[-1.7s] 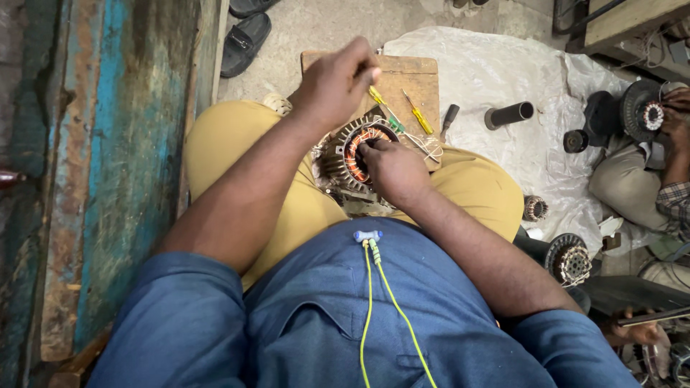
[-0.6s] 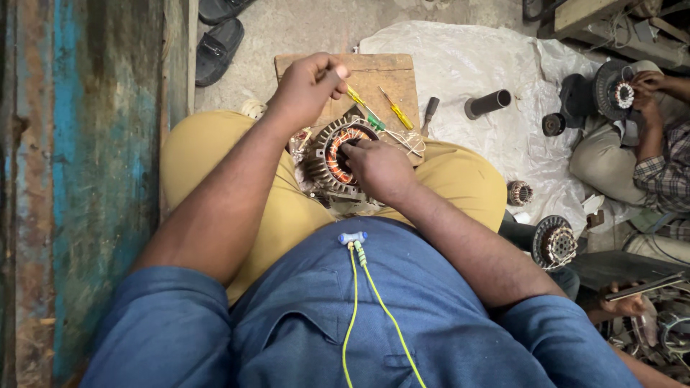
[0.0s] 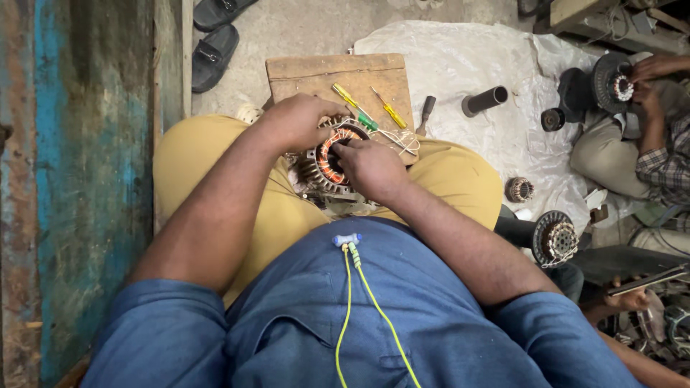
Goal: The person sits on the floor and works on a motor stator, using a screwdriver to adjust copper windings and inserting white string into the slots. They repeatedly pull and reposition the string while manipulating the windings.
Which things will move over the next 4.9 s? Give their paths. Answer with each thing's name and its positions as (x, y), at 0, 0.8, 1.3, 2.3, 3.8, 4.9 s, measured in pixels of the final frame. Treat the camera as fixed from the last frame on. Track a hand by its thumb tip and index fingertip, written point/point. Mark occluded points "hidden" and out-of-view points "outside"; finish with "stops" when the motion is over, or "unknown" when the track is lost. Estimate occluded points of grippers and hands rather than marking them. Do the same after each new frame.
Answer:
white string: (399, 141) (406, 137) (415, 140) (407, 141) (412, 147) (404, 146)
left hand: (331, 132)/(344, 113) (319, 135)/(315, 124) (326, 129)/(318, 122) (330, 118)/(326, 116) (325, 124)/(320, 117) (317, 117)/(318, 113)

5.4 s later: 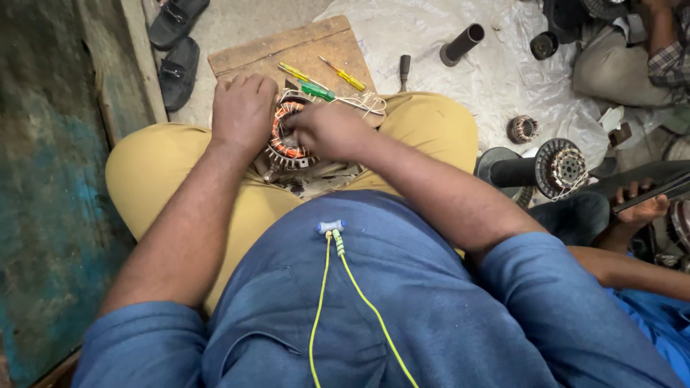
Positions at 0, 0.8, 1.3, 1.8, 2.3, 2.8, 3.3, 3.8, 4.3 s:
white string: (364, 103) (335, 93) (326, 94) (355, 101) stops
small yellow screwdriver: (344, 74) (344, 64) (347, 65) (309, 131) (308, 129) (308, 129) (307, 130) (308, 128) (306, 124)
right hand: (300, 137)/(286, 124) (361, 97)/(347, 84) (354, 82)/(358, 71) (313, 142)/(314, 122) (311, 139)/(313, 122) (310, 139)/(311, 121) (310, 139)/(309, 121) (310, 138)/(305, 120) (307, 132)/(300, 116)

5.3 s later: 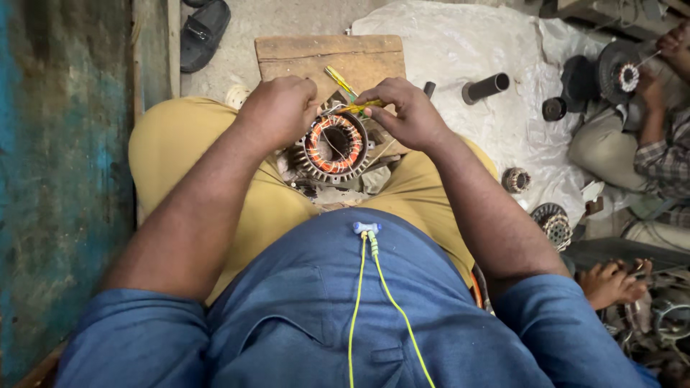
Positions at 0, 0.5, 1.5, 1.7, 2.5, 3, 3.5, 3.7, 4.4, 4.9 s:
small yellow screwdriver: (356, 108) (325, 101) (277, 110) (281, 117) (281, 127) (276, 123) (291, 117) (281, 122) (287, 120) (301, 110)
right hand: (368, 113)/(360, 103) (364, 110)/(358, 101) (352, 112)/(341, 102) (346, 114)/(336, 103) (344, 120)/(334, 109) (341, 117)/(334, 105) (342, 109)/(337, 99) (339, 114)/(329, 102) (338, 115)/(333, 103) (349, 109)/(343, 99)

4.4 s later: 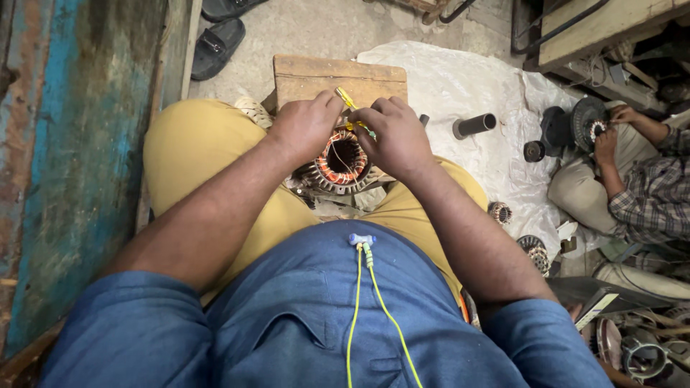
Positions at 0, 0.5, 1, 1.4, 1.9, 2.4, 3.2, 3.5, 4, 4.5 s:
white string: (337, 155) (340, 156) (341, 155) (343, 154) (344, 152) (348, 151) (327, 125) (325, 124) (344, 154) (343, 159)
small yellow screwdriver: (354, 126) (364, 122) (399, 144) (393, 158) (391, 158) (392, 158) (418, 134) (388, 123) stops
left hand: (332, 118)/(330, 109) (327, 118)/(322, 115) (333, 130)/(321, 122) (332, 126)/(321, 119) (332, 127)/(323, 120) (311, 99)/(304, 99) (241, 29)/(234, 39) (279, 54)/(266, 48) (303, 106)/(306, 97) (305, 112)/(299, 104)
right hand: (359, 131)/(356, 120) (371, 127)/(366, 117) (388, 148)/(389, 139) (377, 163)/(377, 150) (376, 165)/(374, 149) (375, 164)/(375, 150) (419, 142)/(418, 130) (404, 132)/(409, 114) (374, 136)/(368, 122) (384, 135)/(377, 126)

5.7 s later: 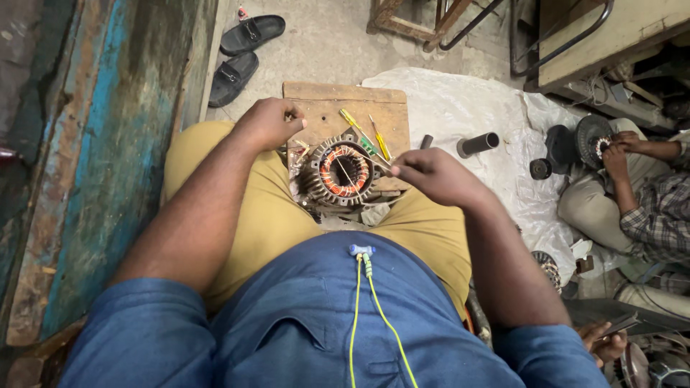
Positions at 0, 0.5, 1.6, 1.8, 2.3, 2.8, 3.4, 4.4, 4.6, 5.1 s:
white string: (350, 167) (387, 170) (375, 211) (367, 197) (343, 158) (306, 127) (338, 156) (340, 157) (342, 158) (321, 132)
left hand: (304, 126)/(299, 118) (321, 135)/(318, 117) (329, 120)/(329, 104) (330, 136)/(326, 132) (328, 139)/(319, 130) (247, 53)/(226, 30) (328, 150)/(321, 140) (292, 102)/(285, 84) (329, 139)/(327, 130) (306, 101)/(292, 98)
right hand: (392, 172)/(396, 176) (442, 200)/(420, 171) (460, 257)/(452, 246) (364, 182)/(356, 176) (344, 181)/(342, 174) (346, 182)/(338, 175) (346, 183)/(339, 174) (348, 183)/(340, 175) (348, 183)/(340, 176) (348, 182)/(346, 175)

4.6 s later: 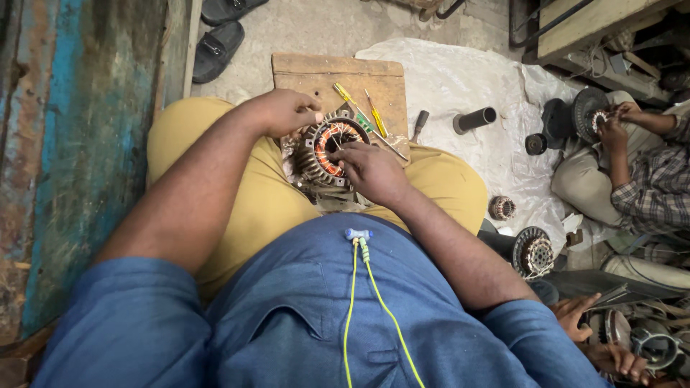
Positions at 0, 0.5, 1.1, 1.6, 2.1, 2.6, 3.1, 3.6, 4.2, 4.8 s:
white string: (335, 140) (313, 112) (310, 108) (312, 106) (302, 98) (331, 144) (333, 142) (299, 105) (305, 83) (325, 121)
left hand: (322, 119)/(320, 110) (297, 78)/(282, 75) (297, 73)/(291, 54) (304, 73)/(295, 56) (254, 40)/(265, 35) (254, 69)/(244, 25) (312, 127)/(312, 119) (251, 40)/(235, 2) (273, 37)/(271, 36) (317, 125)/(305, 119)
right hand: (342, 166)/(334, 159) (342, 165)/(340, 157) (346, 160)/(333, 144) (345, 160)/(333, 145) (336, 159)/(333, 150) (346, 165)/(339, 149) (349, 169)/(344, 162) (350, 165)/(349, 145) stops

